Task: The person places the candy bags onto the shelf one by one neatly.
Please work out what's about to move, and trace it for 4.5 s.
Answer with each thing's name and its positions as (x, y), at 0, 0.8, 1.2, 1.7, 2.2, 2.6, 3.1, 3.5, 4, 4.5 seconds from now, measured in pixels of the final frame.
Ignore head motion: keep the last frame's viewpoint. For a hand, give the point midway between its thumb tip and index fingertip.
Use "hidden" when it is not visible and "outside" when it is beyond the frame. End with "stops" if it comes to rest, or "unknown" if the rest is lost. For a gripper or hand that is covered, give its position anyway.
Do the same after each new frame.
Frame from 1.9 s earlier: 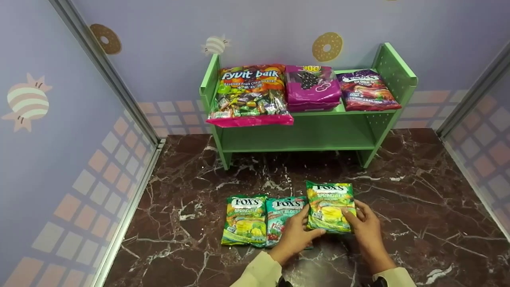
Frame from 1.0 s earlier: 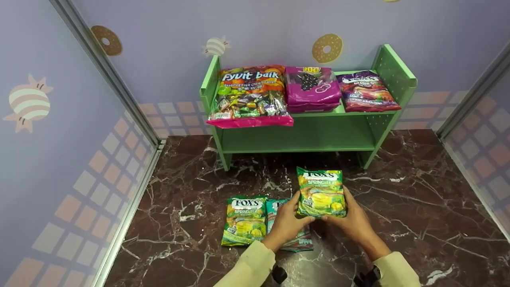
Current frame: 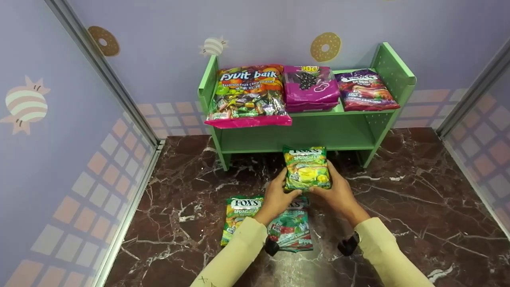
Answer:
green Fox's Spring Tea candy bag: (307, 168) (304, 160) (306, 157) (306, 155) (308, 151) (311, 148) (318, 143) (326, 141) (339, 139) (349, 137)
left hand: (290, 175) (289, 163) (288, 159) (289, 157) (289, 160) (288, 165) (294, 187) (292, 200) (294, 217) (294, 231)
right hand: (316, 169) (314, 159) (315, 156) (314, 156) (317, 150) (320, 147) (328, 143) (336, 141) (349, 139) (359, 137)

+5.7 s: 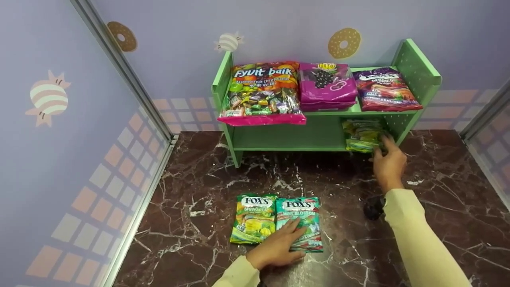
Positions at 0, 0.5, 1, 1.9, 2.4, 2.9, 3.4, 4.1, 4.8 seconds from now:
teal Fox's Mint Blossom candy bag: (299, 224) (299, 224) (299, 224) (306, 224) (306, 224) (305, 226) (306, 223) (308, 213) (308, 195)
right hand: (376, 137) (355, 154) (342, 179) (328, 215) (322, 222) (316, 224) (315, 224) (316, 219) (317, 200)

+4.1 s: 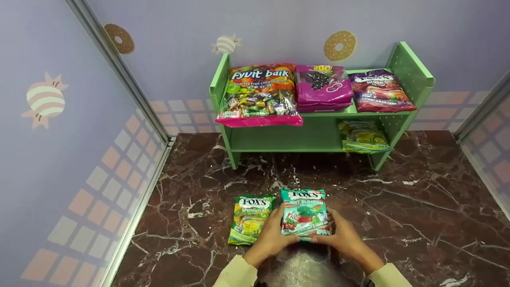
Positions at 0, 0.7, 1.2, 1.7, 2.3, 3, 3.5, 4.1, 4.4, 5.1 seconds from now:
teal Fox's Mint Blossom candy bag: (305, 213) (306, 195) (306, 182) (308, 171) (311, 164) (312, 158) (313, 154) (313, 150) (314, 148) (317, 143)
left hand: (288, 215) (289, 197) (289, 184) (290, 174) (295, 165) (297, 158) (296, 155) (293, 157) (296, 159) (294, 167)
right hand: (313, 219) (314, 200) (315, 187) (316, 176) (321, 167) (324, 161) (323, 159) (324, 158) (326, 157) (326, 150)

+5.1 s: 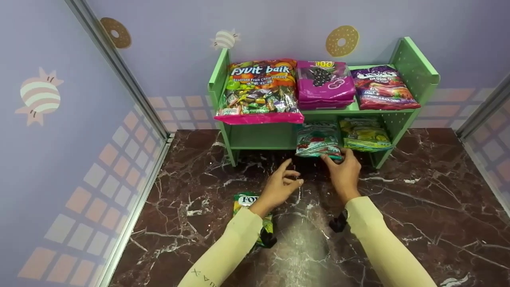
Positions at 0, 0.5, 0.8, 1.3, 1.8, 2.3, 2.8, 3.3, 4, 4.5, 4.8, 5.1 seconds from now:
green Fox's Spring Tea candy bag: (253, 219) (253, 219) (253, 219) (253, 219) (253, 219) (252, 219) (254, 218) (255, 217) (257, 207) (258, 190) (258, 176) (259, 169)
left hand: (294, 165) (278, 191) (264, 206) (244, 212) (236, 217) (233, 219) (240, 219) (241, 222) (242, 213) (244, 195) (244, 183) (245, 175)
right hand: (327, 148) (326, 144) (326, 143) (324, 143) (298, 178) (271, 213) (265, 220) (263, 222) (265, 210) (268, 193) (270, 181) (271, 174)

